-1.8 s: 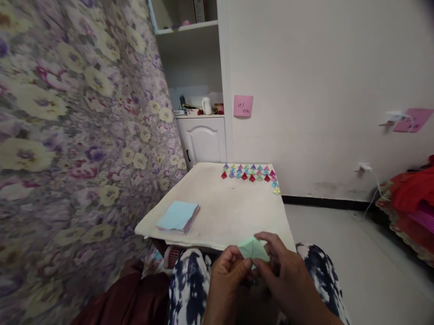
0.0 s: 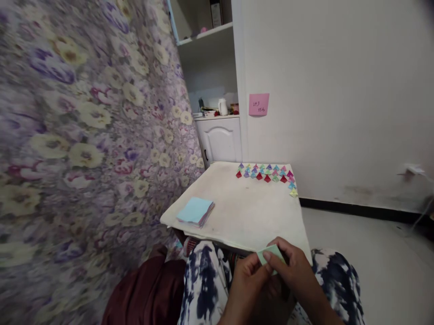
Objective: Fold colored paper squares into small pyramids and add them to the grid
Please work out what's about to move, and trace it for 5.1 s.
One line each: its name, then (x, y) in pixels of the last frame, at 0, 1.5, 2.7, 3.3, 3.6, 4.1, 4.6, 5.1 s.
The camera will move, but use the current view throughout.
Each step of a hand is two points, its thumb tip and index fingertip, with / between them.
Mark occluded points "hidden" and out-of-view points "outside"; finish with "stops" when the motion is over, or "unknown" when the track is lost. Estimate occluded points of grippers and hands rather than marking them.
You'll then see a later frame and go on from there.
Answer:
light green folded paper: (270, 254) (252, 184) (260, 198) (257, 197) (257, 198) (257, 198) (257, 196) (255, 194)
left hand: (275, 259)/(283, 267) (254, 185)/(255, 188) (263, 199)/(264, 202) (259, 198)/(260, 202) (261, 199)/(261, 203) (261, 198)/(261, 202) (259, 197)/(261, 201) (254, 196)/(258, 197)
right hand: (267, 251)/(270, 258) (262, 183)/(262, 181) (260, 198)/(261, 200) (261, 196)/(261, 195) (259, 196)/(260, 197) (259, 198)/(258, 199) (261, 198)/(257, 197) (261, 201)/(254, 194)

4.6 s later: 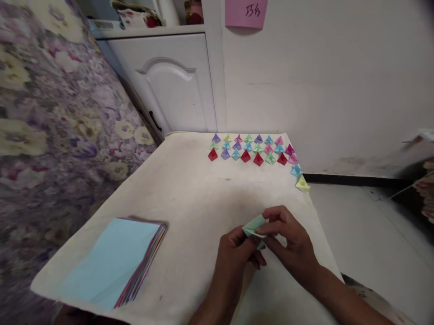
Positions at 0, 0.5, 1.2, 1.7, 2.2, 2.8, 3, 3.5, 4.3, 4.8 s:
light green folded paper: (255, 228) (251, 225) (245, 223) (255, 228) (263, 237) (266, 235) (267, 237) (265, 238) (256, 233) (257, 231)
left hand: (261, 232)/(266, 237) (250, 233)/(260, 234) (246, 226)/(251, 235) (259, 236)/(261, 238) (264, 239)/(264, 243) (265, 239)/(264, 242) (266, 240)/(266, 242) (267, 240)/(260, 242) (259, 236)/(254, 238) (254, 229)/(255, 239)
right hand: (266, 235)/(259, 236) (266, 240)/(252, 232) (264, 240)/(253, 244) (261, 236)/(262, 228) (268, 228)/(268, 232) (270, 225)/(269, 230) (268, 225)/(269, 234) (262, 230)/(264, 237) (260, 237)/(263, 239) (259, 235)/(265, 240)

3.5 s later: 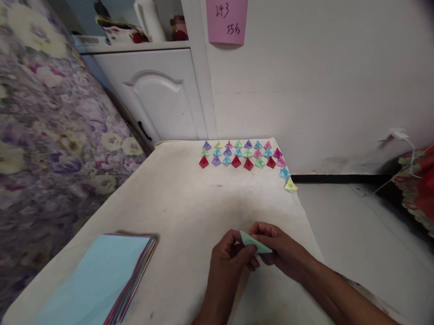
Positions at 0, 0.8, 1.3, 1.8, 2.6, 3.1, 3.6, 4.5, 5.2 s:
light green folded paper: (254, 243) (246, 239) (247, 237) (249, 240) (249, 229) (252, 230) (264, 222) (245, 237) (248, 238)
left hand: (256, 245)/(250, 247) (249, 241)/(244, 245) (244, 235)/(246, 245) (243, 236)/(241, 241) unknown
right hand: (251, 235)/(254, 242) (249, 242)/(253, 244) (249, 241)/(255, 245) (250, 242)/(255, 245) (252, 232)/(255, 232) (254, 235)/(258, 235) (267, 226)/(270, 227) (261, 241)/(255, 237) (256, 244)/(250, 244)

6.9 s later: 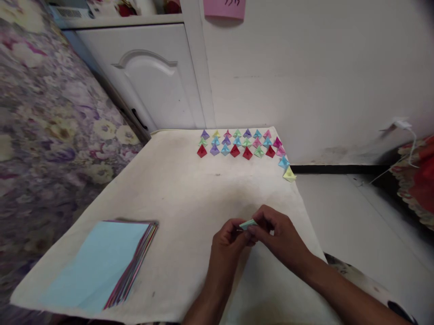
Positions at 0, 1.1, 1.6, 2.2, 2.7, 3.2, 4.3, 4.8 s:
light green folded paper: (248, 225) (245, 226) (239, 225) (231, 220) (247, 229) (248, 231) (244, 230) (246, 223)
left hand: (252, 230)/(251, 228) (250, 230)/(250, 231) (243, 228)/(245, 230) (232, 221)/(235, 225) (248, 232)/(251, 233) (249, 233)/(248, 234) (245, 232)/(245, 233) (248, 232)/(250, 229)
right hand: (252, 228)/(256, 229) (252, 226)/(253, 225) (252, 231)/(241, 231) (255, 232)/(235, 228) (249, 223)/(252, 228) (249, 222)/(253, 225) (246, 232)/(249, 234) (250, 223)/(248, 222)

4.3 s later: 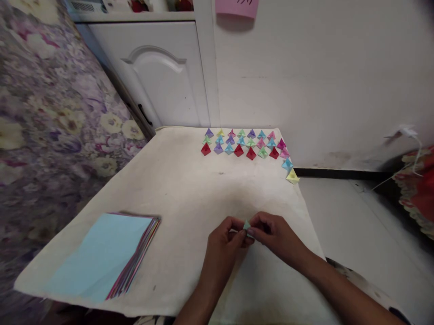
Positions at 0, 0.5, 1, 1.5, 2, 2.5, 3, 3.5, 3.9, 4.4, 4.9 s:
right hand: (249, 230)/(252, 232) (254, 221)/(252, 220) (255, 228)/(259, 227) (254, 226)/(256, 229) (253, 226)/(255, 230) (259, 223)/(258, 223) (262, 227)/(262, 231) (260, 228)/(260, 231) (262, 229)/(261, 232) (259, 228)/(258, 231) (263, 225)/(261, 225)

